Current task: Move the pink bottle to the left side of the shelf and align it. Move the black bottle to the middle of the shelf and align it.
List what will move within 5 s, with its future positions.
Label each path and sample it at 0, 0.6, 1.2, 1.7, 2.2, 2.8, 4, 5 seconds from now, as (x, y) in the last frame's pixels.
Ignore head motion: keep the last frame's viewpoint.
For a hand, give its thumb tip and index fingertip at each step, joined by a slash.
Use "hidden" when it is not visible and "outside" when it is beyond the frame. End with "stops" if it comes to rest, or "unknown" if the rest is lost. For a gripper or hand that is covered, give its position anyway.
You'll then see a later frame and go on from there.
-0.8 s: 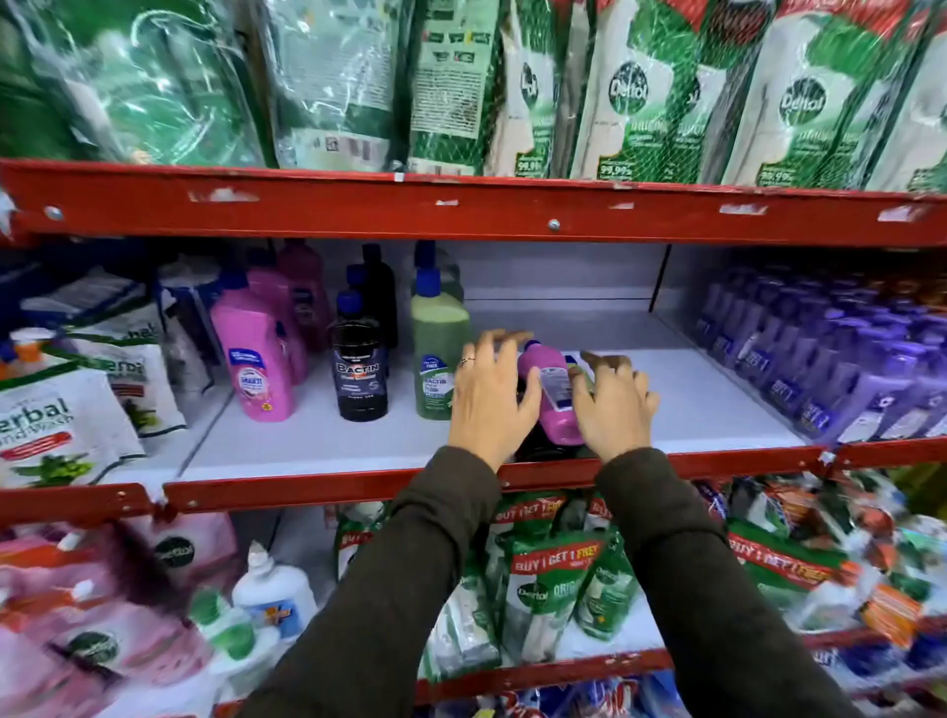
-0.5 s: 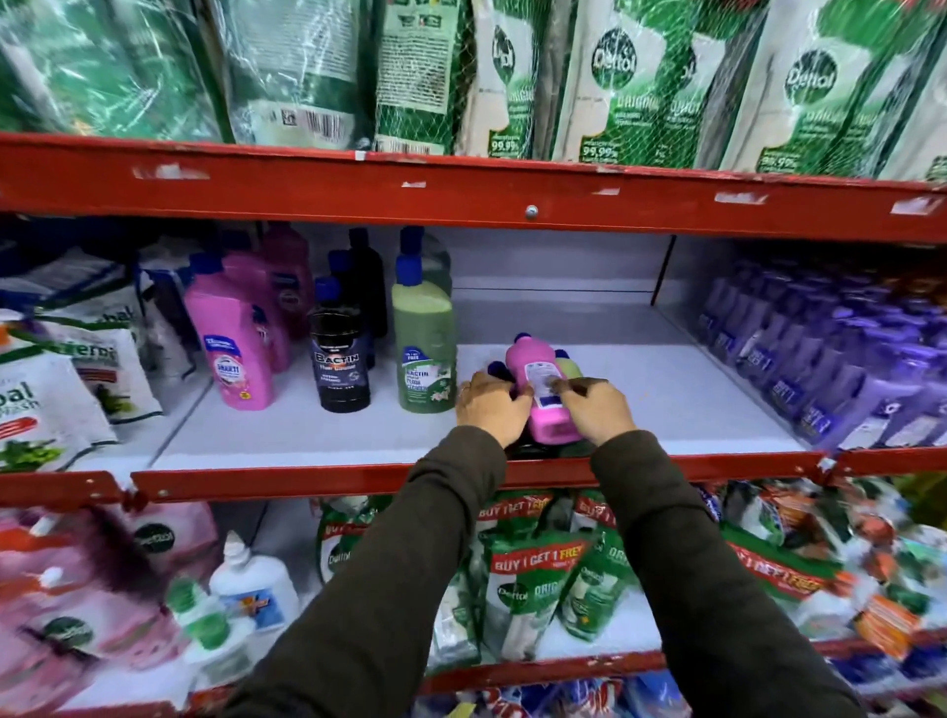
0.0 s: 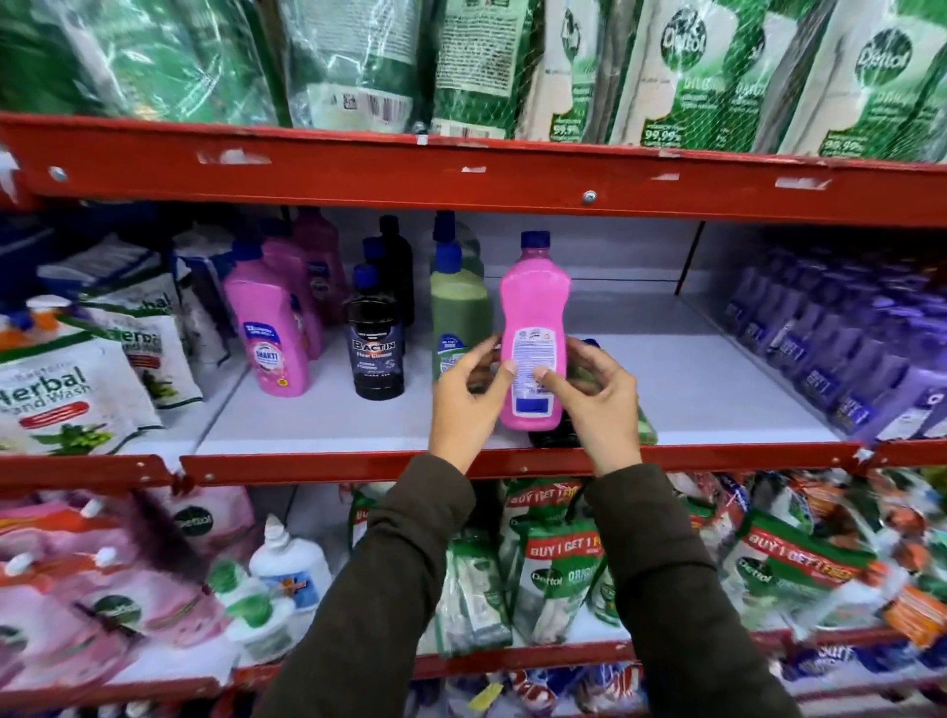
pink bottle with blue cap: (533, 338) (269, 353) (246, 362) (247, 360) (236, 356) stops
black bottle with blue cap: (555, 431) (555, 431) (555, 431) (555, 431) (555, 431) (537, 399) (363, 371) (359, 370)
left hand: (510, 367)/(499, 339) (249, 390)/(243, 358) (211, 394)/(210, 370) (231, 413)/(219, 369) (278, 397)/(267, 363) (545, 389)/(526, 408) (331, 390)/(327, 358) (339, 404)/(317, 376)
right hand: (538, 374)/(558, 344) (266, 395)/(297, 353) (265, 394)/(281, 362) (267, 409)/(279, 371) (373, 390)/(378, 357) (560, 406)/(564, 406) (361, 400)/(385, 360) (391, 389)/(404, 358)

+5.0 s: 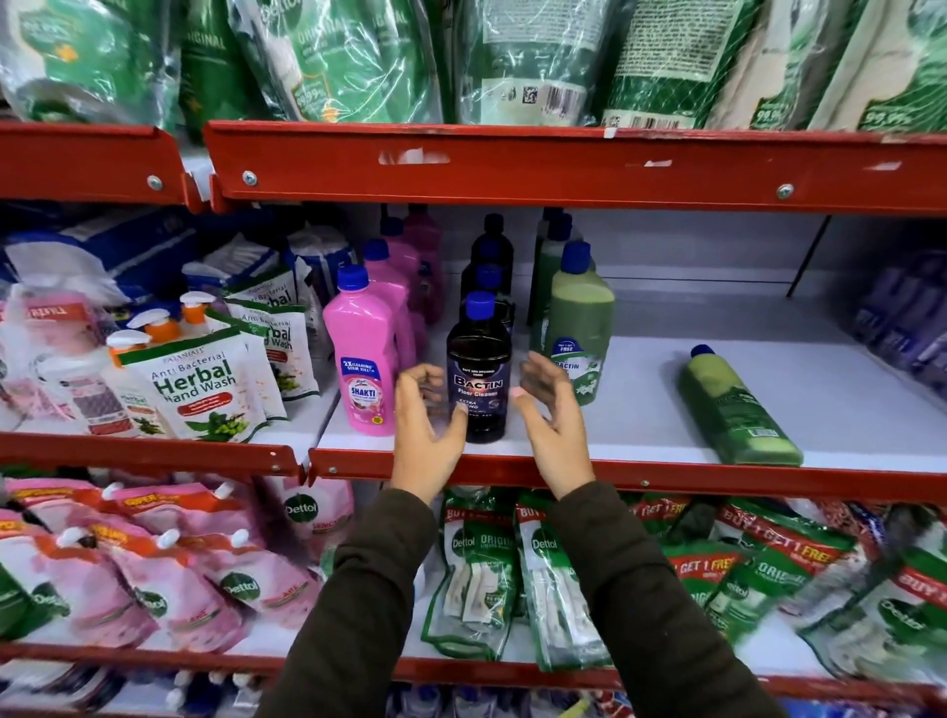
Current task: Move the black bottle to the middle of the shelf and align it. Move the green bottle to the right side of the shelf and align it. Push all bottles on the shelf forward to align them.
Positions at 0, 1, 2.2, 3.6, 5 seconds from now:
green bottle with blue cap: (735, 410) (720, 373) (589, 367) (597, 379) (597, 379)
left hand: (461, 406)/(442, 377) (693, 414)/(669, 356) (580, 423)/(564, 370) (423, 366)/(448, 346) (305, 401)/(305, 365)
right hand: (515, 393)/(525, 361) (729, 414)/(731, 392) (597, 404)/(595, 375) (518, 378)/(508, 352) (390, 419)/(395, 380)

